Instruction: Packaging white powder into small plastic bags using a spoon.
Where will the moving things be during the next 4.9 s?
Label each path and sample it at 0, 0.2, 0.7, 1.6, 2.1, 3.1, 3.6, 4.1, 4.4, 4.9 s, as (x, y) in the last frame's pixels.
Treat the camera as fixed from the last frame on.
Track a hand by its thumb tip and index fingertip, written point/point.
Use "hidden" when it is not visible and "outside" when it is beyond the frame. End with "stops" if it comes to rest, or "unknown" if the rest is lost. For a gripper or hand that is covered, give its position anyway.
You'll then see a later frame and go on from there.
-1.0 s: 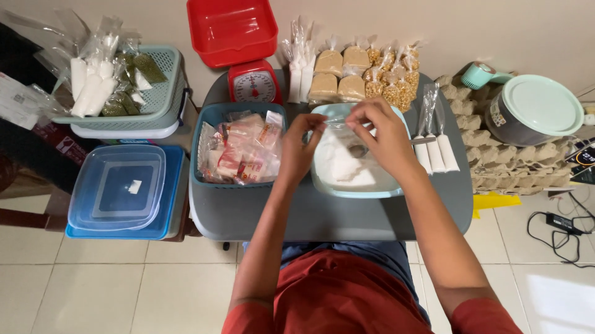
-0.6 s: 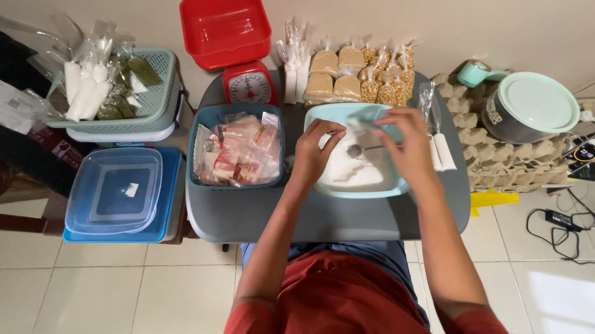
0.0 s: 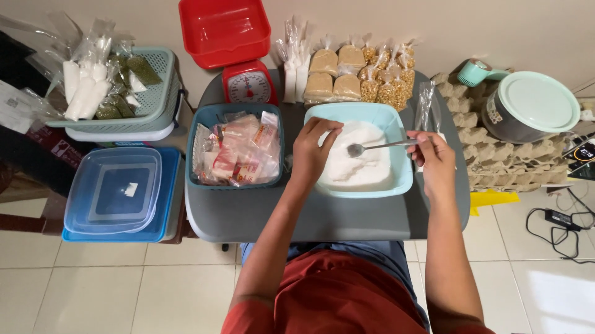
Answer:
metal spoon: (386, 145) (399, 138) (386, 150) (393, 149) (395, 149) (404, 133) (395, 131) (392, 131) (392, 131) (398, 127)
left hand: (340, 130)/(342, 125) (341, 133)/(343, 128) (340, 134)/(337, 133) (342, 134)/(343, 129) (341, 135)/(344, 129) (343, 137)/(346, 131) (347, 140)/(349, 136) (346, 143)/(348, 140) (345, 140)/(346, 137) (341, 135)/(339, 134)
right hand: (421, 134)/(410, 134) (448, 137)/(432, 134) (421, 144)/(406, 149) (428, 147)/(413, 148) (436, 148)/(420, 147) (465, 123)/(444, 122) (451, 116)/(430, 118) (436, 110)/(417, 118) (434, 114)/(413, 122) (456, 125)/(437, 123)

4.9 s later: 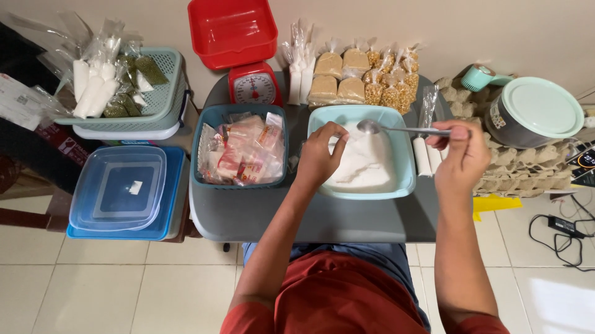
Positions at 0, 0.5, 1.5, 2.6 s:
metal spoon: (403, 130) (412, 144) (395, 151) (413, 136)
small clear plastic bag: (343, 142) (320, 132) (345, 142) (345, 143)
left hand: (345, 137)/(343, 136) (319, 125)/(323, 125) (347, 139)/(347, 135) (348, 141)/(348, 139)
right hand: (460, 128)/(441, 127) (458, 137)/(439, 140) (435, 147)/(417, 147) (475, 131)/(455, 131)

